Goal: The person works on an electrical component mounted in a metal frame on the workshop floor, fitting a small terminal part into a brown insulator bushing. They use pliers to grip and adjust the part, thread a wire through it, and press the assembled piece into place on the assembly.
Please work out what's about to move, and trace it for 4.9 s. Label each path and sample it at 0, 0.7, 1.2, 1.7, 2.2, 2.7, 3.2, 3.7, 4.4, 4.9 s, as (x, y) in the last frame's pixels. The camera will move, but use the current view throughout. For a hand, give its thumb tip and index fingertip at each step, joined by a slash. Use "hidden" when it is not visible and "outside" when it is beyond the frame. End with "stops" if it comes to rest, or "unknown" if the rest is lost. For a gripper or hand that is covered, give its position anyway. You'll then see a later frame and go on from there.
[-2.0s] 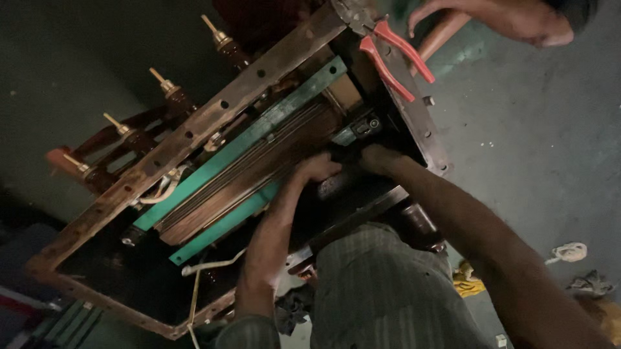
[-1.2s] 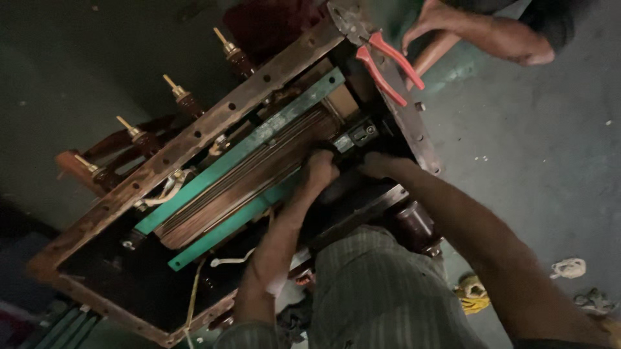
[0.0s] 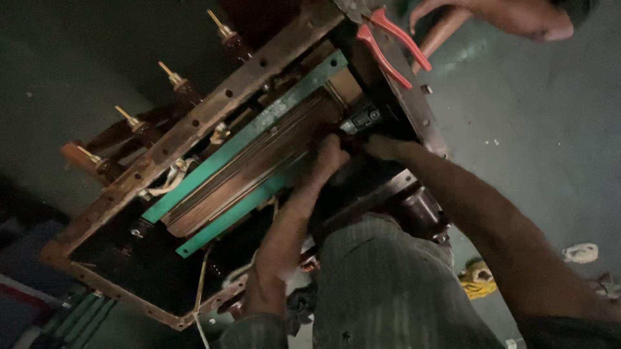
threaded brass terminal rod: hidden hidden hidden hidden hidden hidden hidden (320, 191) (345, 202) (368, 215)
yellow sleeved lead wire: hidden hidden hidden (339, 141) (335, 141) hidden hidden hidden hidden (271, 112)
left hand: (352, 147)/(343, 140) (351, 129)/(346, 126) (335, 158)/(329, 151) (354, 142)/(352, 137) (350, 172)/(340, 156) (353, 124)/(357, 102) (295, 99)/(301, 83) (252, 69)/(256, 53) (279, 112)/(283, 94) (264, 138)/(260, 112)
right hand: (351, 150)/(352, 153) (356, 141)/(356, 143) (351, 145)/(354, 147) (352, 142)/(355, 143) (349, 149)/(339, 145) (334, 124)/(341, 121) (438, 214)/(437, 208) (357, 242)/(358, 236) (348, 211)/(358, 204) (370, 215)/(374, 211)

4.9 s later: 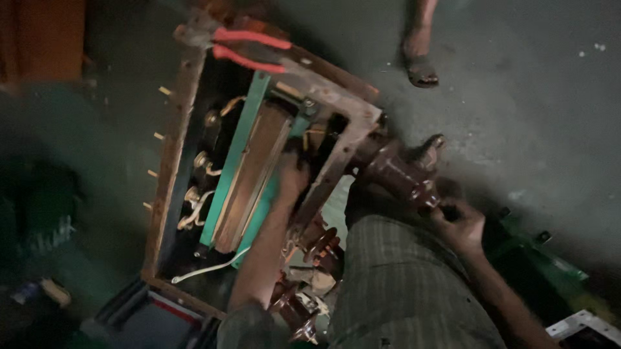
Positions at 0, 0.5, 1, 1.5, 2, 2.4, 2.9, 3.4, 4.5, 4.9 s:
threaded brass terminal rod: (430, 209) (463, 214) (452, 200) (457, 195) (456, 193) (455, 195) (452, 194) (444, 200) (434, 205) (421, 206)
left hand: (308, 165)/(296, 144) (341, 156)/(337, 151) (349, 144)/(347, 138) (354, 149)/(353, 144) (373, 139)/(374, 136) (365, 143)/(366, 137) (354, 135)/(355, 134) (351, 121)/(352, 118) (325, 122)/(326, 103) (329, 137)/(332, 131)
right hand: (438, 208)/(442, 202) (486, 218)/(479, 218) (465, 203)/(463, 202) (473, 194)/(472, 197) (476, 197)/(475, 203) (478, 197)/(475, 200) (475, 193)/(473, 196) (474, 203)/(473, 204) (472, 211)/(476, 205) (474, 209)/(474, 202)

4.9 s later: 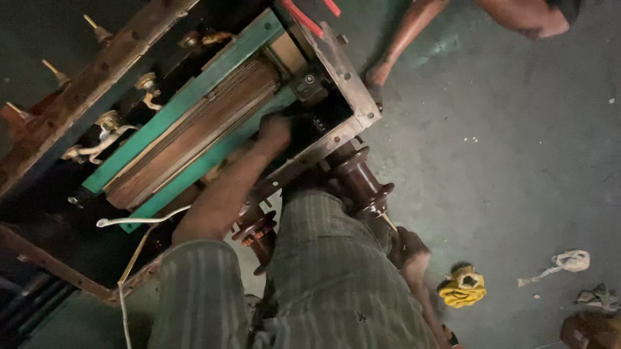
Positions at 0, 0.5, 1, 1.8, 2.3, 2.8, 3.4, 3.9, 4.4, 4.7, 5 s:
threaded brass terminal rod: (390, 222) (397, 218) (401, 220) (398, 222) (380, 243) (382, 251) stops
threaded brass terminal rod: hidden hidden hidden hidden (275, 267) (275, 267) (292, 263) (279, 308) outside outside outside
left hand: (288, 127)/(292, 123) (297, 118)/(296, 121) (292, 116)/(288, 118) (290, 118)/(292, 115) (277, 114)/(267, 103) (168, 216)/(163, 208) (222, 275)/(225, 255) (299, 302)/(309, 285) (302, 336)/(313, 317) (274, 311)/(280, 297) (273, 301)/(280, 293)
right hand: (394, 233)/(395, 227) (390, 227)/(382, 228) (378, 232)/(382, 236) (381, 231)/(384, 225) (393, 220)/(390, 218) (333, 228)/(334, 217) (310, 241)/(313, 236) (324, 251)/(327, 245) (335, 313)/(339, 309) (310, 277)/(311, 273) (300, 272)/(298, 264)

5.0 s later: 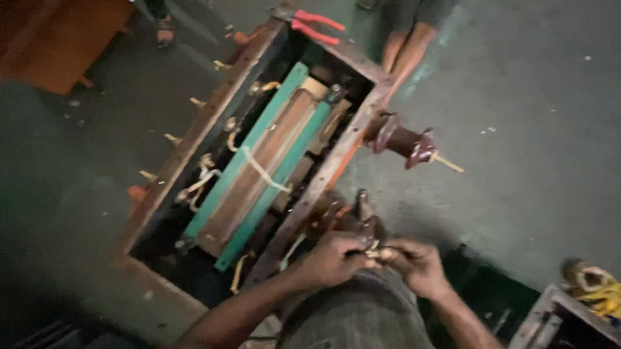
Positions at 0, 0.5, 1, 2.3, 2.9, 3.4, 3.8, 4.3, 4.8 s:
red-handled pliers: (306, 22) (306, 22) (280, 28) (353, 238) (346, 243) (350, 231) (347, 227) (359, 240) (360, 226)
threaded brass terminal rod: (374, 253) (360, 218) (341, 240) (267, 230) (288, 229) (304, 214) (289, 204) (303, 224) (310, 201)
left hand: (371, 261)/(374, 255) (348, 249)/(344, 237) (337, 260)/(327, 249) (333, 234)/(332, 213) (324, 243)/(334, 227) (325, 225)/(329, 225) (323, 225)/(321, 208) (328, 239)/(330, 242) (329, 222)/(332, 223)
right hand: (384, 255)/(379, 251) (347, 122)/(349, 112) (287, 58)/(287, 41) (372, 266)/(376, 253) (375, 265)/(364, 221) (375, 256)/(365, 217) (369, 264)/(361, 224) (384, 269)/(374, 236) (384, 255)/(375, 221)

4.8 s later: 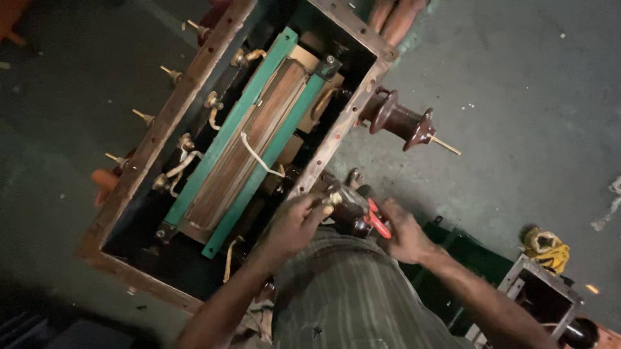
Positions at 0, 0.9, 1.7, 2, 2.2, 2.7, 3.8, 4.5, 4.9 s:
red-handled pliers: (364, 211) (376, 217) (382, 208) (388, 198) (388, 198) (388, 80) (405, 83) stops
threaded brass terminal rod: (334, 199) (328, 218) (330, 207) (334, 200) (344, 200) (345, 192) (347, 214) (354, 228) (356, 243)
left hand: (327, 205)/(329, 205) (324, 207)/(324, 230) (324, 206)/(320, 214) (328, 203)/(331, 203) (341, 203)/(343, 201) (341, 198)/(341, 191) (338, 214)/(338, 229) (347, 228)/(344, 246) (349, 237)/(350, 259)
right hand: (378, 235)/(370, 201) (378, 237)/(366, 201) (372, 237)/(363, 199) (365, 224)/(364, 190) (365, 225)/(367, 183) (363, 94)/(395, 72) (359, 210)/(355, 204) (370, 233)/(364, 223) (369, 242)/(364, 237)

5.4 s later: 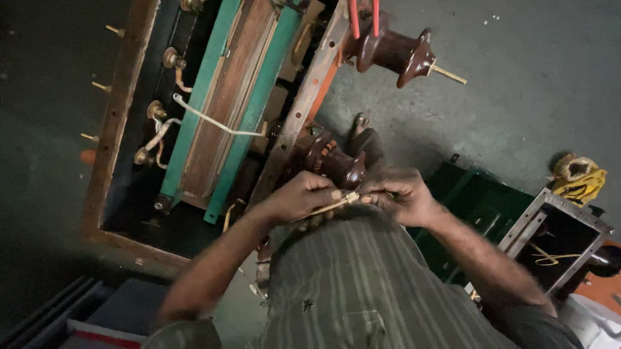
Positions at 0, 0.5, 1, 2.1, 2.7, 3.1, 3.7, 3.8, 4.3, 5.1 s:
threaded brass terminal rod: (343, 201) (354, 202) (361, 198) (355, 212) (361, 215) (364, 215) (364, 218) (366, 215) (366, 218) (364, 240)
left hand: (339, 197)/(336, 207) (348, 209)/(344, 198) (357, 212)/(353, 188) (351, 206)/(352, 211) (360, 207)/(354, 217) (362, 211)/(357, 218) (361, 215)/(357, 225) (362, 214)/(356, 223) (361, 213)/(358, 223) (364, 251)/(360, 239)
right hand: (365, 200)/(363, 193) (368, 199)/(363, 194) (378, 204)/(371, 193) (373, 216)/(371, 207) (381, 221)/(373, 213) (373, 220)/(372, 212) (377, 226)/(373, 216) (377, 226)/(374, 213) (374, 225)/(373, 214) (372, 242)/(372, 237)

